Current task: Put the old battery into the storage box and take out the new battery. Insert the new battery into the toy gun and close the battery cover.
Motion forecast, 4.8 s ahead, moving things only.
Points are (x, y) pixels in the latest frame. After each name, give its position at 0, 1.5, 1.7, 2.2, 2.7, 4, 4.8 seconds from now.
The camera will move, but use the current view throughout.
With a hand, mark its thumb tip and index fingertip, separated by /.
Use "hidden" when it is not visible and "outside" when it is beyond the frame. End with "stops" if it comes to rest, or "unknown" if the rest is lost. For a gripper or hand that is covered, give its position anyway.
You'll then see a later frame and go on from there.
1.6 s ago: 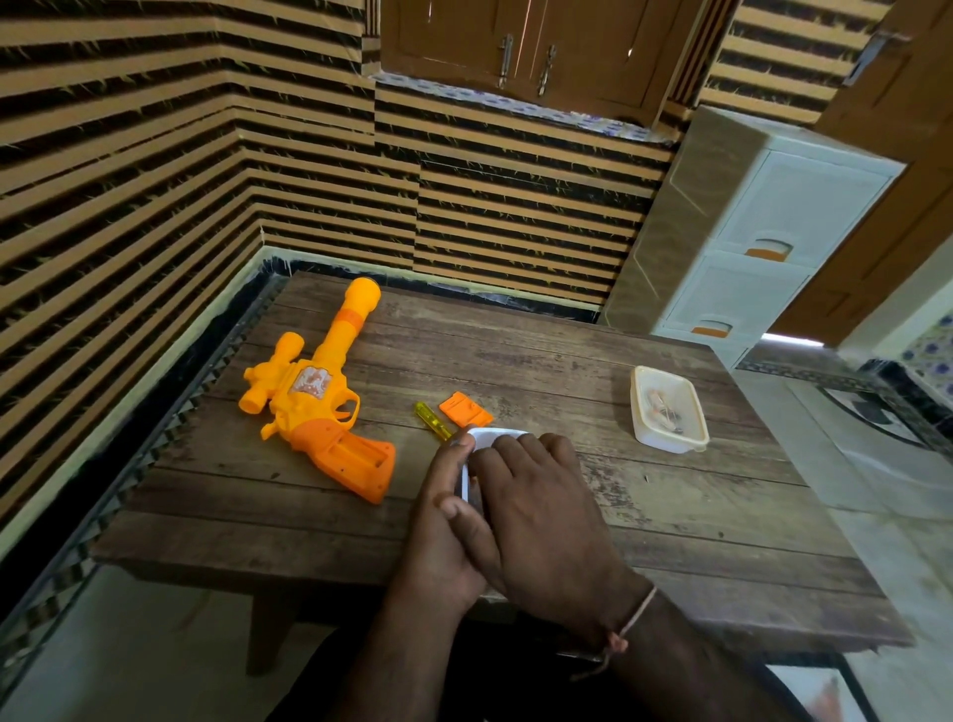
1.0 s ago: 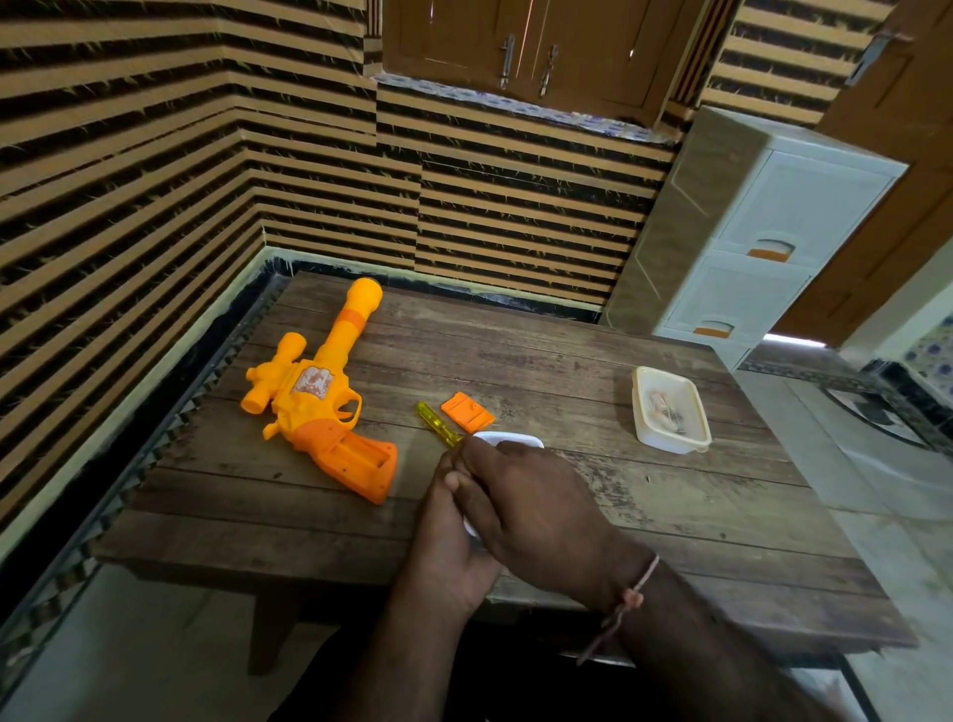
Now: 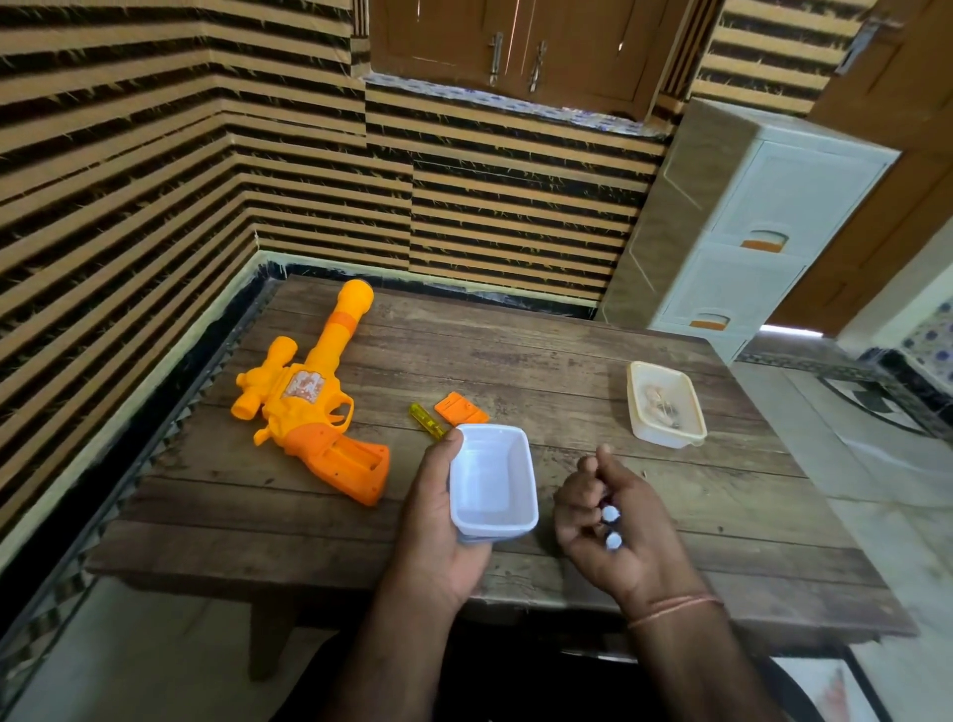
orange and yellow toy gun: (310, 396) (310, 396) (310, 396) (309, 392) (310, 391) (399, 394) (419, 396)
small white plastic box: (493, 481) (589, 408) stops
blue plastic lid: (484, 540) (528, 407) stops
white and black AA battery: hidden hidden (601, 478) hidden hidden (490, 455) (460, 467)
white and black AA battery: (609, 514) (647, 460) (620, 493) hidden hidden (533, 534) hidden
white and black AA battery: (612, 540) (646, 480) (619, 515) hidden hidden (539, 571) hidden
left hand: (465, 438)/(497, 435) (507, 368)/(498, 351) (418, 382)/(419, 356) (308, 440)/(298, 441) (308, 432)/(305, 425) (387, 416)/(419, 398) (406, 409)/(446, 403)
right hand: (593, 445)/(589, 465) (635, 421)/(635, 432) (594, 468)/(607, 466) (397, 479)/(406, 458) (358, 481)/(383, 449) (496, 440)/(505, 440) (450, 453)/(443, 448)

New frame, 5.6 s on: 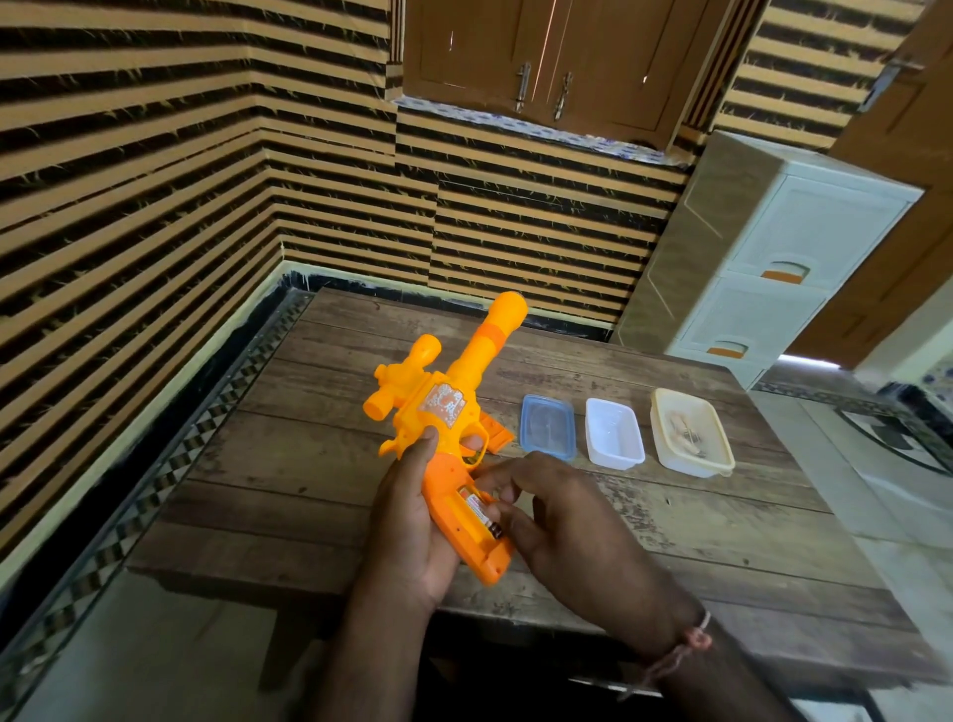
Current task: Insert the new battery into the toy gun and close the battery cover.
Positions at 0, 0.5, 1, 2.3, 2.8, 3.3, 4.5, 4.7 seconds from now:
white and black AA battery: (481, 514) (479, 514) (482, 515) (479, 514) (478, 511) (478, 517) (500, 471) (526, 457)
white and black AA battery: hidden hidden hidden (558, 591) hidden hidden hidden (579, 543)
white and black AA battery: hidden hidden hidden (558, 624) hidden hidden hidden (589, 588)
left hand: (439, 427)/(483, 428) (451, 434)/(467, 428) (452, 439)/(463, 428) (442, 437)/(452, 422) (440, 426)/(452, 418) (442, 431)/(468, 433) stops
right hand: (490, 507)/(473, 485) (481, 526)/(487, 499) (494, 521)/(511, 523) (530, 503)/(526, 516) (505, 525)/(501, 506) (488, 534)/(465, 498) (515, 467)/(500, 458) (522, 473)/(494, 452)

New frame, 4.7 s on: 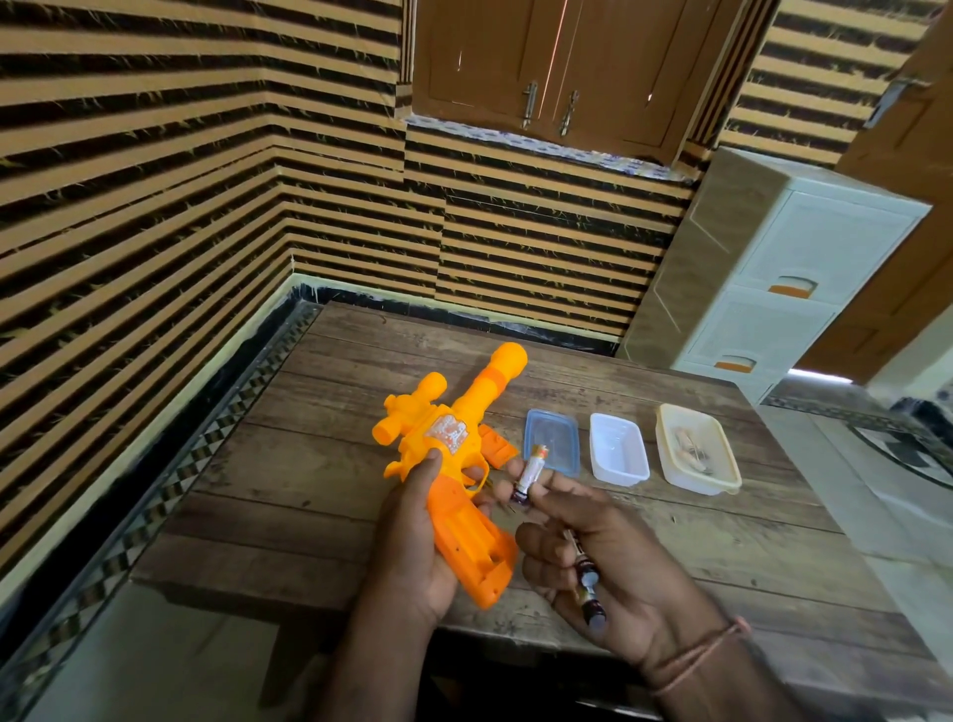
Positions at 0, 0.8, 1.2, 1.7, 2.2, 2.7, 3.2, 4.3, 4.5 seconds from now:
orange and yellow toy gun: (450, 444) (458, 445) (459, 445) (430, 433) (430, 435) (435, 436) (436, 425) (464, 440) (454, 441)
white and black AA battery: (529, 473) (484, 512) (476, 518) (467, 524) (470, 523) (476, 526) (475, 522) (486, 529) (489, 530)
white and black AA battery: (581, 561) hidden hidden (614, 552) (603, 531) (583, 526) (512, 506) (473, 528) (472, 532)
white and black AA battery: (591, 607) hidden hidden (604, 574) (588, 564) (568, 580) hidden hidden (569, 523)
left hand: (443, 450)/(468, 453) (456, 451)/(480, 453) (458, 450)/(485, 461) (420, 442)/(445, 435) (421, 443)/(446, 437) (426, 444)/(451, 439) (421, 440)/(461, 438) (453, 450)/(509, 452) (443, 447)/(480, 448)
right hand: (524, 489)/(496, 468) (477, 524)/(462, 489) (472, 546)/(460, 524) (602, 512)/(603, 510) (597, 531)/(607, 526) (571, 524)/(571, 514) (499, 490)/(529, 494) (483, 496)/(498, 486) (578, 505)/(588, 461)

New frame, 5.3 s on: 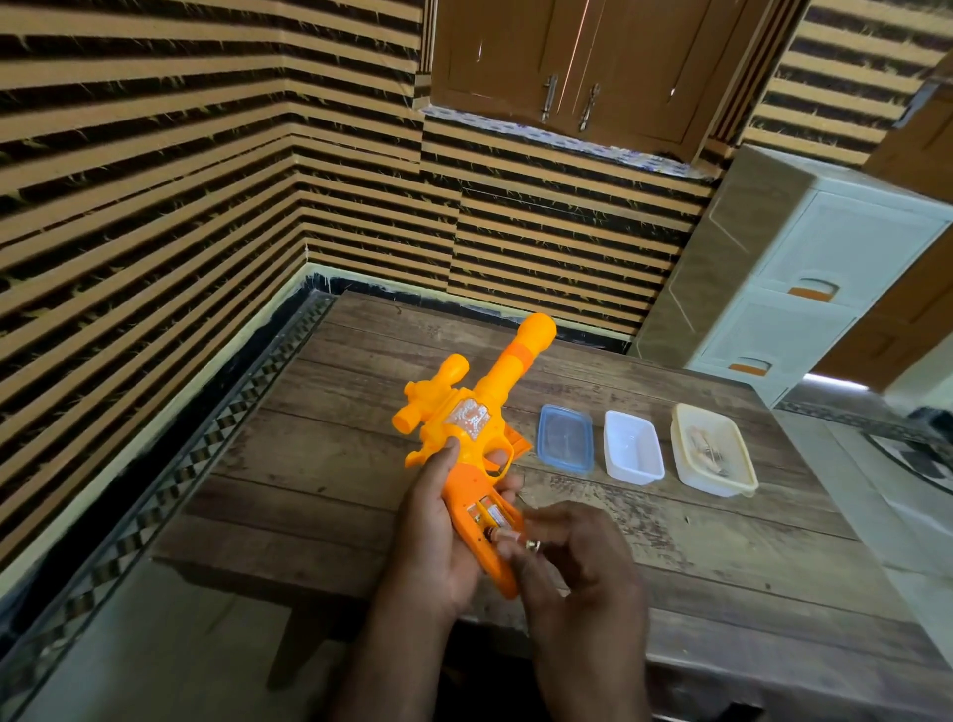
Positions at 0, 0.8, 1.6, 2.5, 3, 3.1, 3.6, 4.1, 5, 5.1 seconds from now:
orange and yellow toy gun: (469, 429) (479, 428) (373, 405) (388, 406) (402, 408) stops
orange battery cover: (517, 442) (517, 442) (491, 424) (499, 484) (451, 507) (441, 503) (426, 498) (430, 499) (423, 498) (421, 499)
white and black AA battery: (497, 517) (500, 525) (425, 487) (436, 491) hidden hidden hidden hidden hidden hidden
white and black AA battery: (484, 521) (491, 528) (419, 492) (431, 497) hidden hidden hidden hidden hidden hidden
white and black AA battery: (514, 539) (483, 532) (412, 498) (423, 503) hidden hidden hidden hidden hidden hidden
left hand: (455, 437)/(500, 456) (465, 439)/(513, 452) (368, 419)/(397, 409) (383, 419)/(408, 412) (396, 423)/(420, 414) (395, 422)/(421, 417) (402, 425)/(445, 437) (402, 422)/(435, 429) (401, 423)/(441, 432) (403, 423)/(444, 437)
right hand: (503, 536)/(515, 530) (493, 560)/(519, 517) (505, 442)/(503, 439) (497, 524)/(512, 452) (468, 524)/(453, 480) (463, 514)/(442, 474) (435, 523)/(440, 500) (443, 524)/(451, 482) (429, 533)/(439, 486) (428, 537)/(437, 483)

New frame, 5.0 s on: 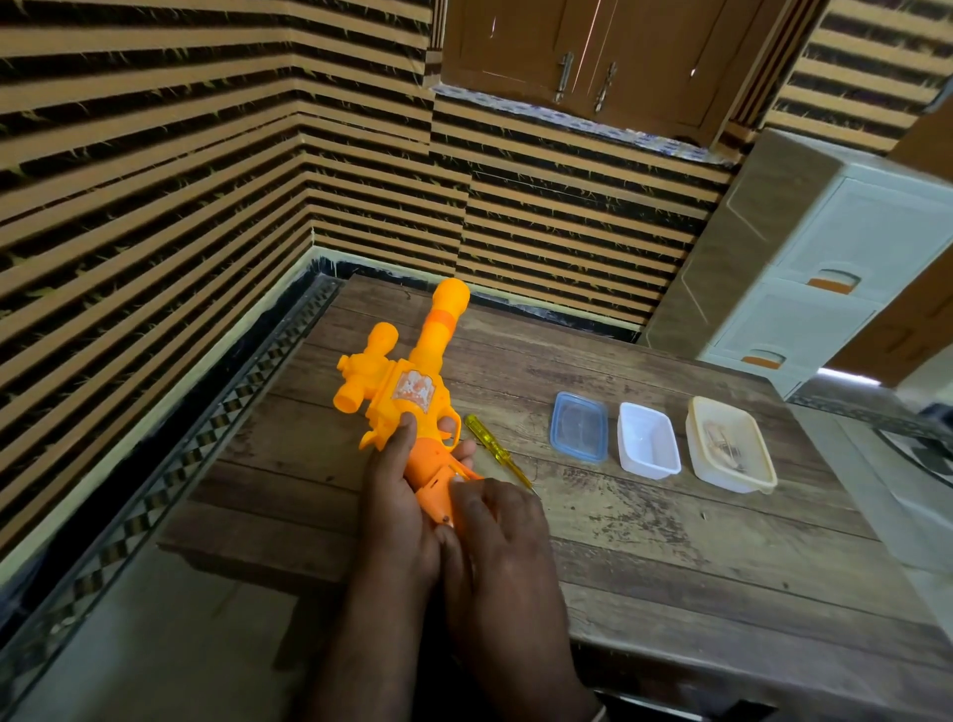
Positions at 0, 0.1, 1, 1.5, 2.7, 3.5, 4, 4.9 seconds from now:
orange and yellow toy gun: (415, 402) (416, 401) (423, 399) (372, 406) (437, 401) (444, 402) (437, 402) (446, 393)
orange battery cover: (441, 494) (438, 495) (462, 499) (427, 493) (500, 490) (489, 481) (483, 481) (497, 488)
left hand: (414, 413)/(455, 423) (416, 412)/(458, 427) (420, 416)/(458, 418) (366, 418)/(389, 403) (442, 423)/(450, 399) (444, 423)/(479, 418) (441, 423)/(471, 419) (448, 417)/(456, 409)
right hand: (443, 528)/(453, 479) (442, 530)/(451, 475) (450, 522)/(477, 452) (620, 488)/(617, 477) (710, 515)/(707, 521) (505, 493)/(502, 487) (498, 495)/(501, 495) (495, 505)/(501, 480)

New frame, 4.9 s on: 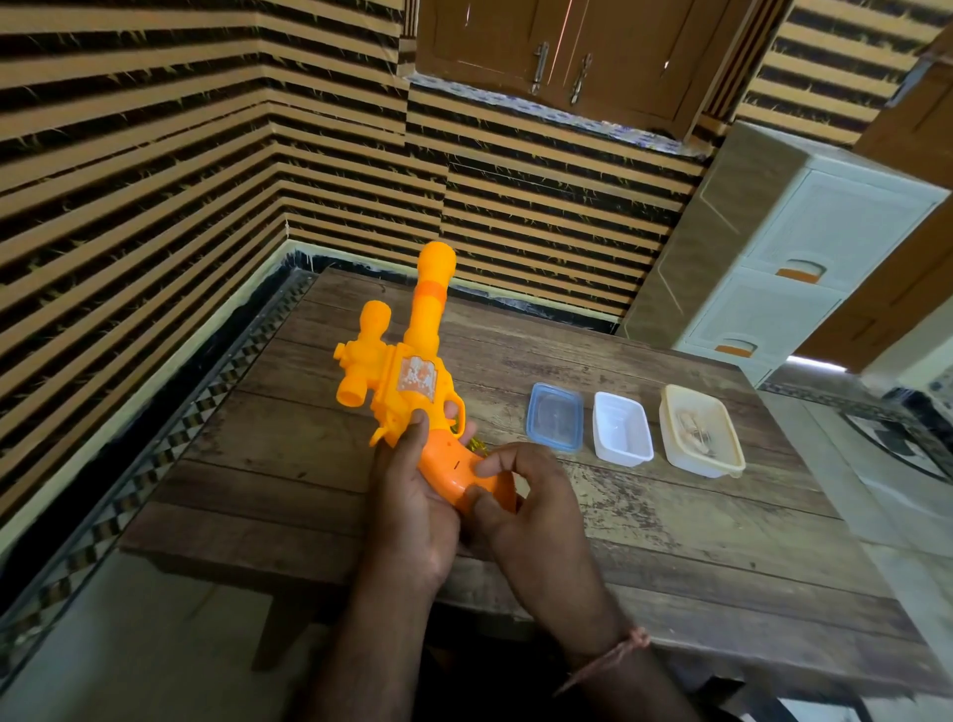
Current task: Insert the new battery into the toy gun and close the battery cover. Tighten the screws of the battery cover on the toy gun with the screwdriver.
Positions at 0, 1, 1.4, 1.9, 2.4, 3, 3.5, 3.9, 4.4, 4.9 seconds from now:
orange and yellow toy gun: (418, 386) (353, 391) (381, 406) (395, 377) (392, 383) (407, 387) stops
orange battery cover: (471, 479) (422, 478) (437, 494) (443, 482) (441, 486) (450, 494) (448, 490) (451, 487) (456, 490) (446, 488)
yellow screwdriver: (478, 445) (471, 439) (566, 463) (532, 508) (520, 505) (513, 454) (537, 461) (536, 465) (523, 461) (516, 447)
tiny metal screw: hidden (410, 482) (425, 497) (439, 496) hidden hidden hidden (446, 499) (450, 501) hidden
left hand: (419, 409)/(430, 401) (349, 410)/(367, 388) (377, 422)/(396, 406) (409, 399)/(421, 383) (411, 403)/(418, 387) (433, 407)/(438, 402) (425, 407)/(444, 409) (417, 403)/(432, 403) (418, 407)/(430, 401) (416, 413)/(450, 414)
right hand: (468, 496)/(474, 471) (499, 468)/(494, 462) (494, 466)/(497, 460) (462, 505)/(481, 497) (444, 505)/(466, 504) (437, 444)/(457, 500) (455, 460)/(462, 487) (493, 459)/(489, 475) (466, 437)/(526, 494) (457, 446)/(490, 490)

